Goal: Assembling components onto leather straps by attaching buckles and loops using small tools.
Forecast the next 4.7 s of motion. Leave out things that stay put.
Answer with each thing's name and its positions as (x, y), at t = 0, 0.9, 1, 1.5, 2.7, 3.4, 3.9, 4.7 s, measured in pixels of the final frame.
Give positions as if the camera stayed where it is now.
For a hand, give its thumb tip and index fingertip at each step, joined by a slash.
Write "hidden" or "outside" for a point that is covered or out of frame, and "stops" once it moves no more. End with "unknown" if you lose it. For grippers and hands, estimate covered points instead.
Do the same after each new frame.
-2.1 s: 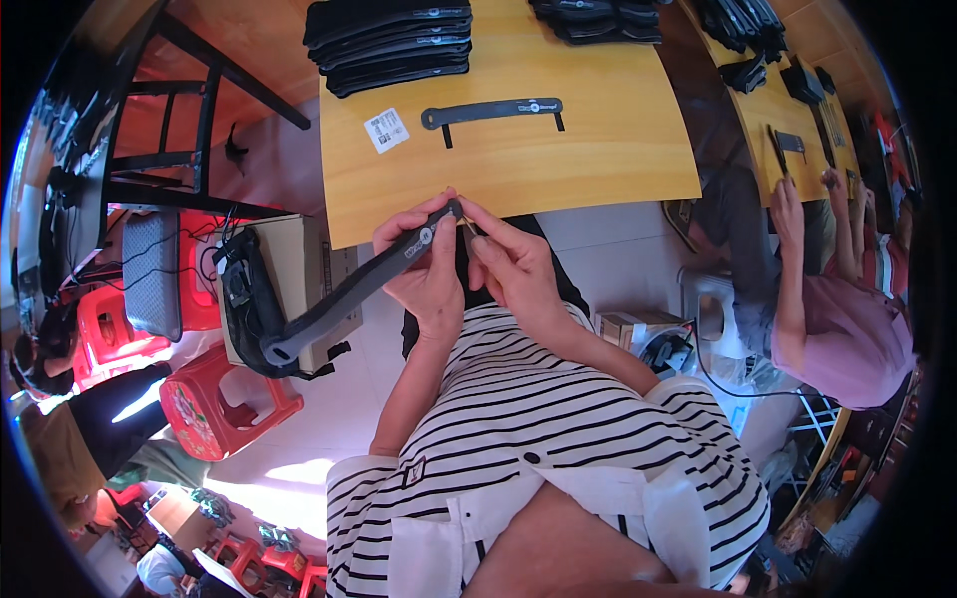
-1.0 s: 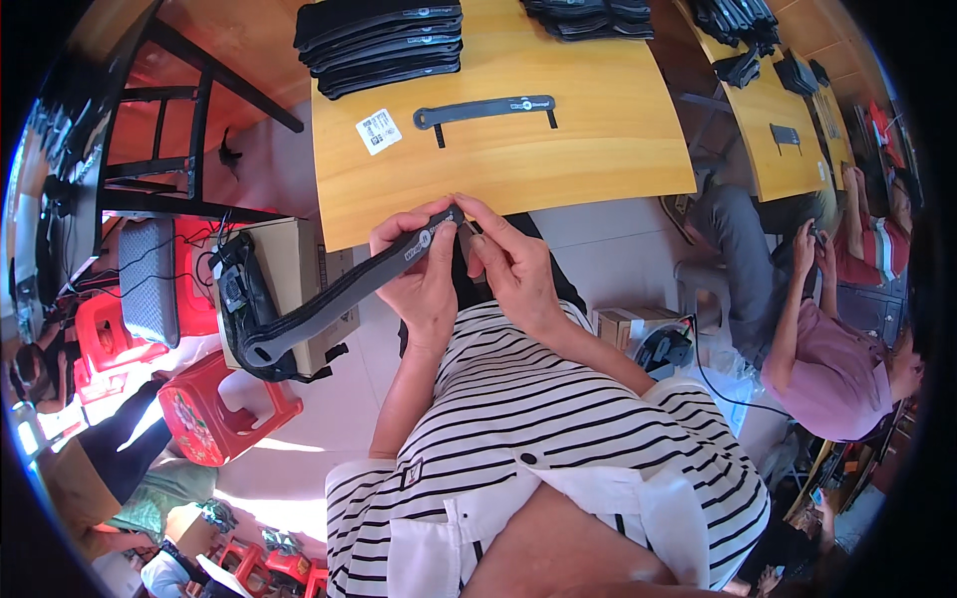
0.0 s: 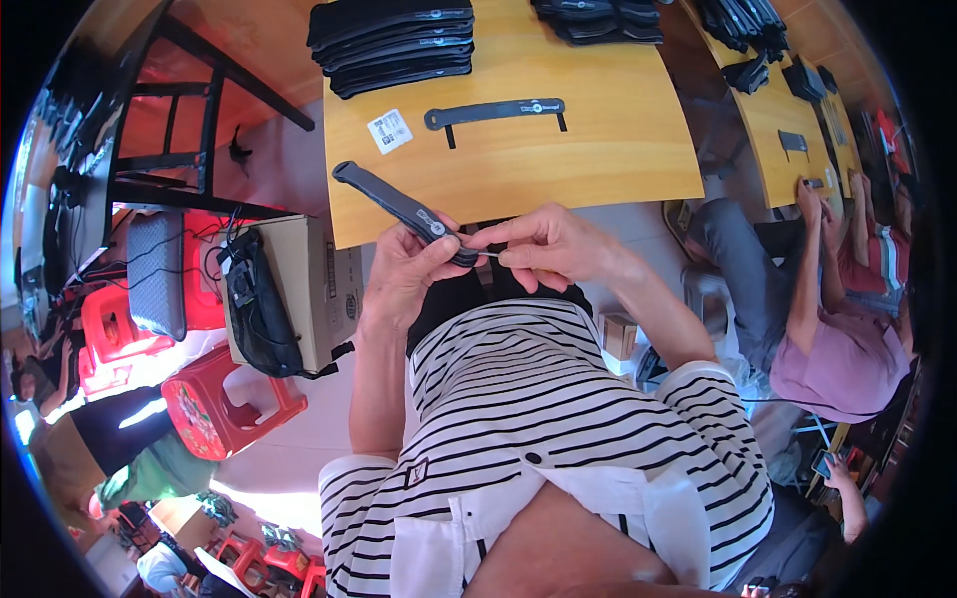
bundle of grey straps: (401, 208) (411, 214) (407, 213) (394, 216) (413, 205) (485, 259) (489, 235) (332, 285)
small orange-handled screwdriver: (501, 256) (496, 267) (496, 267) (477, 260) (472, 274) (513, 305) (516, 263) (757, 201)
left hand: (454, 237)/(453, 224) (451, 242)/(455, 234) (453, 242)/(454, 235) (448, 244)/(447, 257) (438, 277)/(442, 298) (477, 320)/(472, 347) (478, 273)/(481, 307) (278, 329)/(290, 359)
right hand: (508, 261)/(471, 246) (501, 271)/(463, 253) (500, 272)/(464, 256) (479, 264)/(453, 246) (481, 285)/(452, 268) (498, 328)/(513, 326) (488, 273)/(510, 284) (768, 166)/(772, 195)

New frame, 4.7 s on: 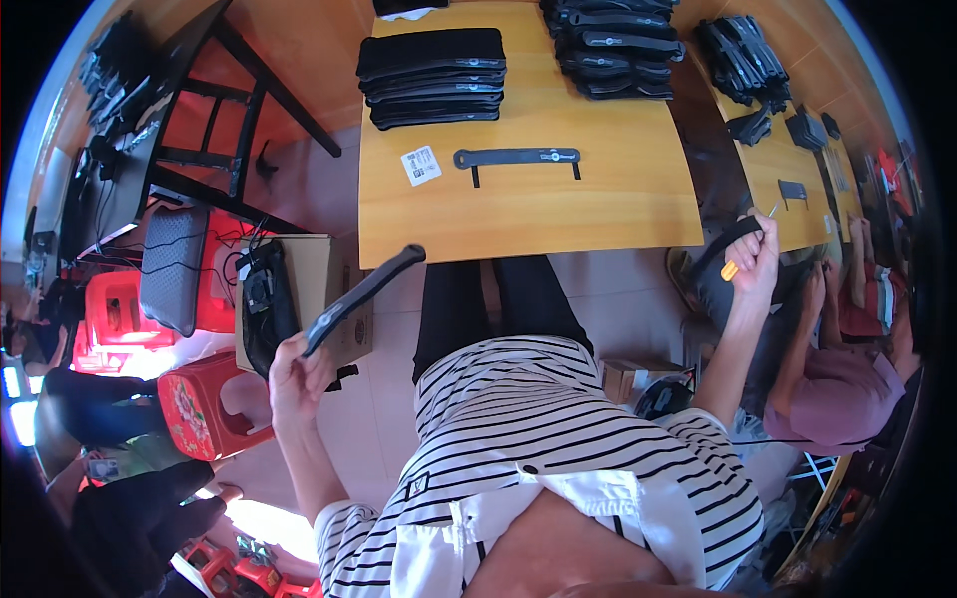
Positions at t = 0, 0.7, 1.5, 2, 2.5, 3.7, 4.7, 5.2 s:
bundle of grey straps: (356, 298) (389, 213) stops
small orange-handled screwdriver: (749, 244) (687, 268) (613, 258) (621, 231) (601, 167) stops
grey strap with white logo: (721, 244) (608, 239) (515, 241) (524, 226) (519, 166) stops
left hand: (299, 331)/(306, 361) (440, 287)/(468, 320) (471, 222)/(494, 217) (465, 214)/(482, 212) (454, 169)/(453, 169) stops
right hand: (760, 210)/(763, 237) (659, 264)/(656, 252) (586, 259)/(578, 250) (596, 236)/(599, 237) (579, 169)/(581, 174) stops

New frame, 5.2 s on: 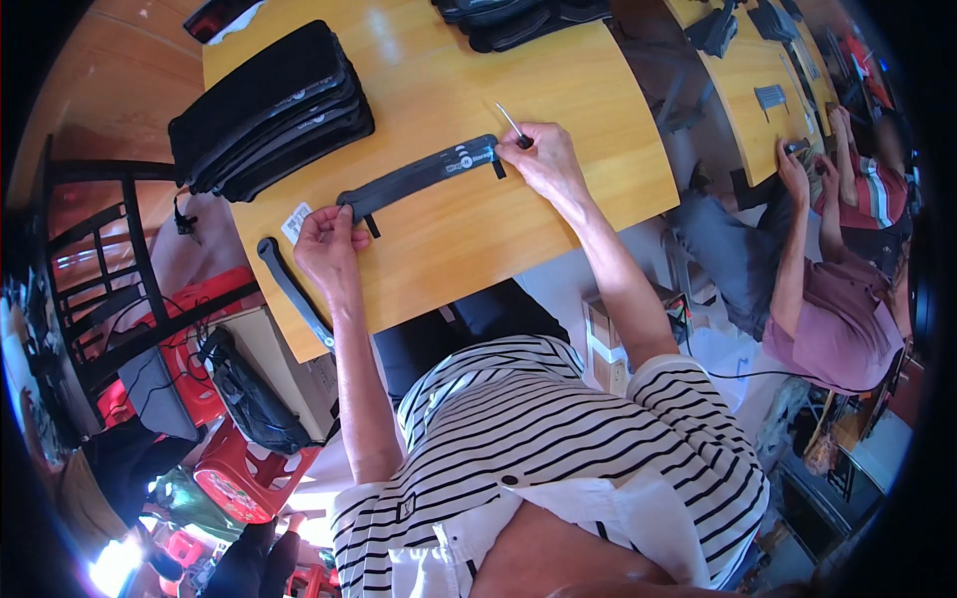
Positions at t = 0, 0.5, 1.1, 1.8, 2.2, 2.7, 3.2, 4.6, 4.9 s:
small orange-handled screwdriver: (523, 141) (523, 145) (522, 143) (515, 135) (528, 116) (463, 99) (476, 73) (388, 73) (432, 69)
left hand: (344, 207)/(342, 210) (348, 210)/(347, 213) (349, 207)/(348, 212) (348, 202)/(345, 209) (330, 201)/(322, 200) (473, 200)/(410, 152) (199, 227)/(202, 212) (174, 119)/(221, 122) (166, 123)/(209, 128)
right hand: (501, 147)/(507, 151) (504, 151)/(507, 154) (504, 149)/(511, 154) (500, 143)/(505, 145) (513, 122)/(515, 122) (474, 113)/(473, 104) (457, 72)/(451, 71) (349, 50)/(343, 62) (390, 43)/(383, 42)

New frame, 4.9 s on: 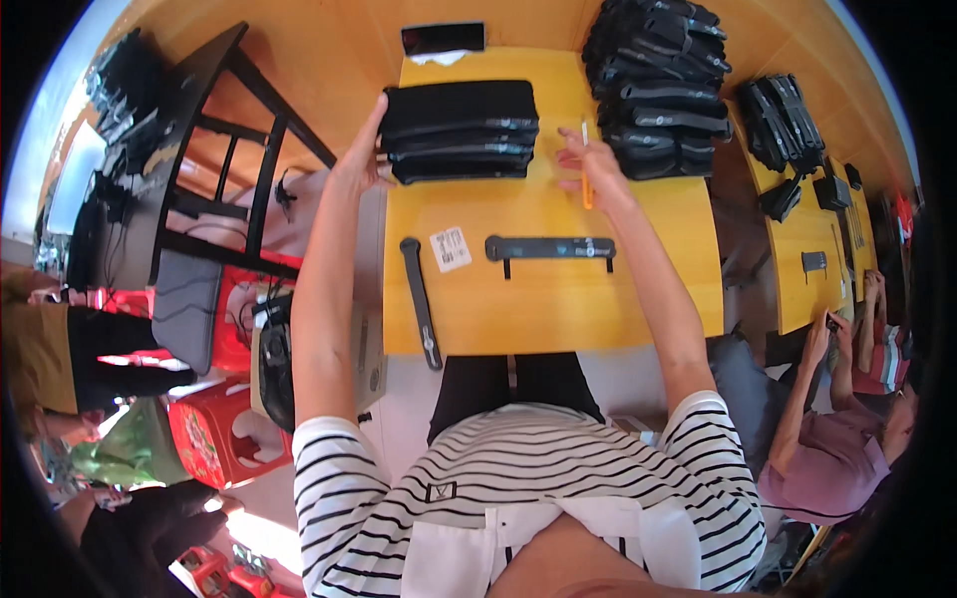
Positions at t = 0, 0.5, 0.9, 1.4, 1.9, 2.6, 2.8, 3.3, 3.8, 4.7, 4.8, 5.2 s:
bundle of grey straps: (420, 302) (414, 304) (423, 353) (472, 371) (466, 368) (464, 364) (451, 366) (444, 380) (468, 448) (433, 382) (437, 381) (451, 357)
small orange-handled screwdriver: (586, 172) (585, 230) (581, 294) (568, 392) (553, 408) (551, 403) (550, 401) (548, 394) (542, 382) (545, 374) stops
left hand: (383, 95)/(393, 123) (428, 322)/(403, 316) (440, 347)/(433, 346) (489, 365)/(508, 358) (478, 362)/(499, 355) (493, 363)/(505, 351) (504, 370)/(503, 350) (519, 378)/(500, 353) (528, 376)/(515, 369) (521, 372)/(508, 349) stops
right hand: (568, 139)/(558, 135) (588, 327)/(573, 325) (508, 390)/(503, 369) (546, 378)/(527, 372) (560, 412)/(549, 368) (552, 416)/(541, 371) (553, 411)/(542, 369) (555, 401)/(543, 362) (541, 391)/(536, 353) (548, 382)/(538, 353) (545, 383)/(538, 353) (557, 381)/(546, 355)

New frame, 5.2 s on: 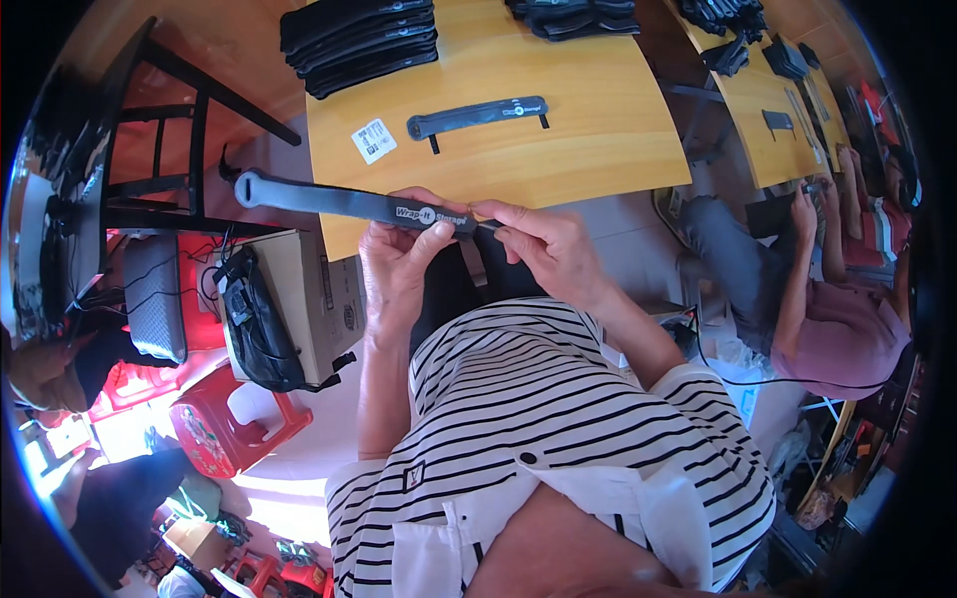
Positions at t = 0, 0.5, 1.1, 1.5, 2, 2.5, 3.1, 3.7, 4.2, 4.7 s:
bundle of grey straps: (359, 205) (398, 192) (420, 198) (408, 203) (403, 230) (397, 213) (464, 248) (481, 275) (485, 288) (516, 259)
small orange-handled screwdriver: (492, 226) hidden hidden hidden hidden (465, 260) (503, 276) (532, 263) (522, 276) (624, 236)
grey strap with white logo: hidden hidden hidden hidden hidden hidden hidden (501, 258) (497, 283) (529, 242)
left hand: (450, 220)/(436, 199) (448, 227)/(446, 205) (440, 233)/(462, 236) (448, 263)/(452, 274) (439, 260)/(445, 283) (444, 263)/(441, 286) (459, 292)/(450, 329) (461, 270)/(464, 314) (486, 287)/(497, 311) (500, 269)/(504, 303)
right hand: (503, 230)/(481, 201) (513, 242)/(477, 216) (493, 261)/(457, 234) (477, 271)/(445, 248) (475, 270)/(442, 245) (475, 264)/(442, 245) (479, 306)/(494, 283) (512, 244)/(532, 265) (508, 291)/(533, 294) (530, 243)/(543, 265)

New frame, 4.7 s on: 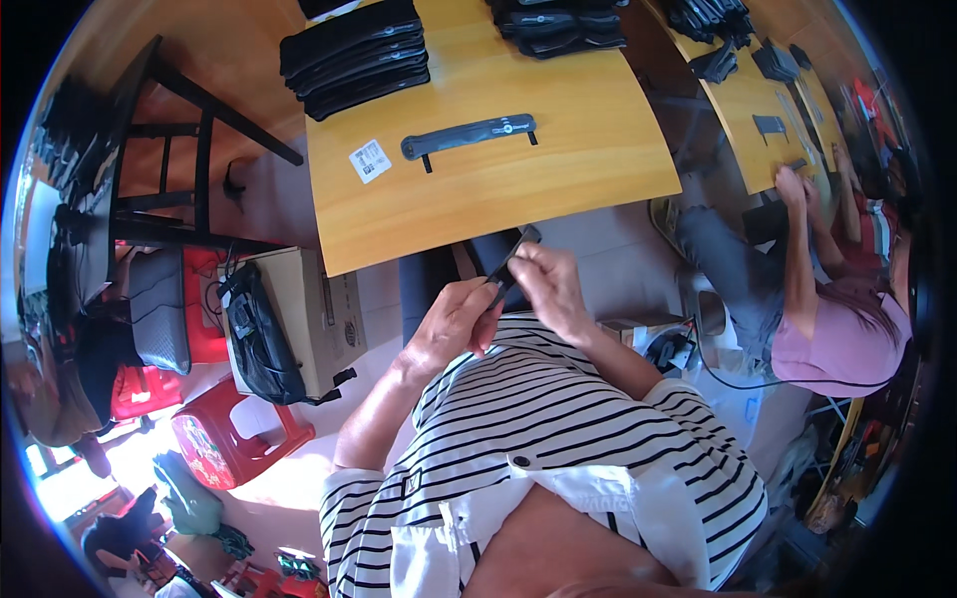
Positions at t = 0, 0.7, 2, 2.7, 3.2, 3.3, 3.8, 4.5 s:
bundle of grey straps: (504, 274) (334, 224) (348, 194) stops
small orange-handled screwdriver: (608, 248) (718, 198) (580, 170) (561, 130) stops
grey strap with white logo: (516, 257) (674, 186) (483, 200) (471, 146) stops
left hand: (488, 284)/(493, 317) (319, 280)/(348, 294) (438, 216)/(438, 220) (409, 158)/(404, 163) stops
right hand: (517, 258)/(530, 279) (716, 161)/(720, 185) (549, 188)/(554, 183) (535, 135)/(539, 139) stops

